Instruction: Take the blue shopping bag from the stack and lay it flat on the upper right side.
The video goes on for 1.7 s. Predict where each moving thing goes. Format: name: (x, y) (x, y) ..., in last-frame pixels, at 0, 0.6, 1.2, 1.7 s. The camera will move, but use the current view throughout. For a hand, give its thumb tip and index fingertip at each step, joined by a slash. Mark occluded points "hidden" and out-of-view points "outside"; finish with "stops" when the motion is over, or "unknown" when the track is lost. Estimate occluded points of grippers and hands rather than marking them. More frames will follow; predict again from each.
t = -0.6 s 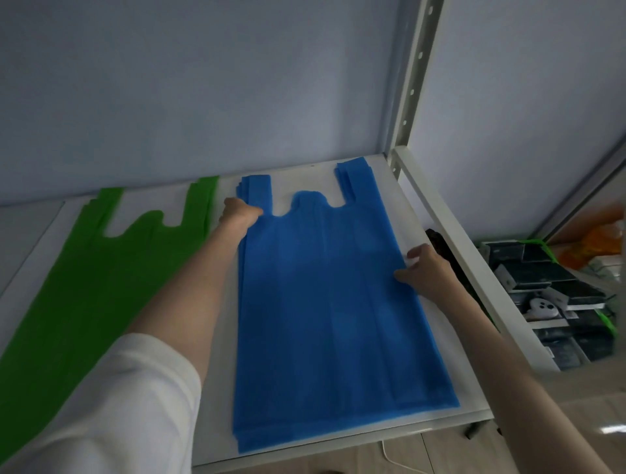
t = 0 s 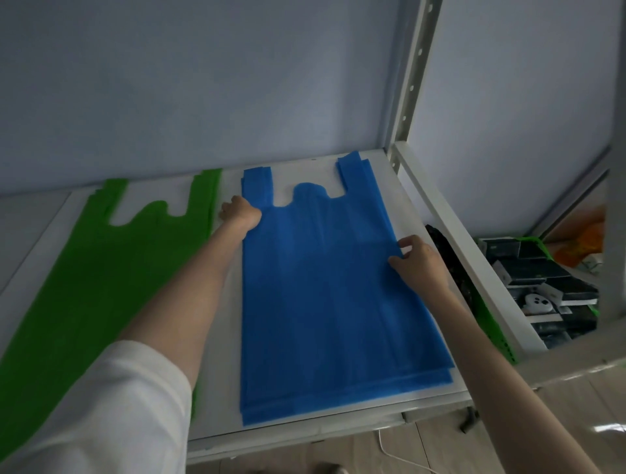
left hand: (251, 212)/(235, 204) (260, 253)/(253, 250) (263, 310)/(242, 298) (264, 378)/(240, 337)
right hand: (392, 252)/(401, 239) (388, 235)/(395, 224) (394, 247)/(401, 233) (407, 280)/(418, 264)

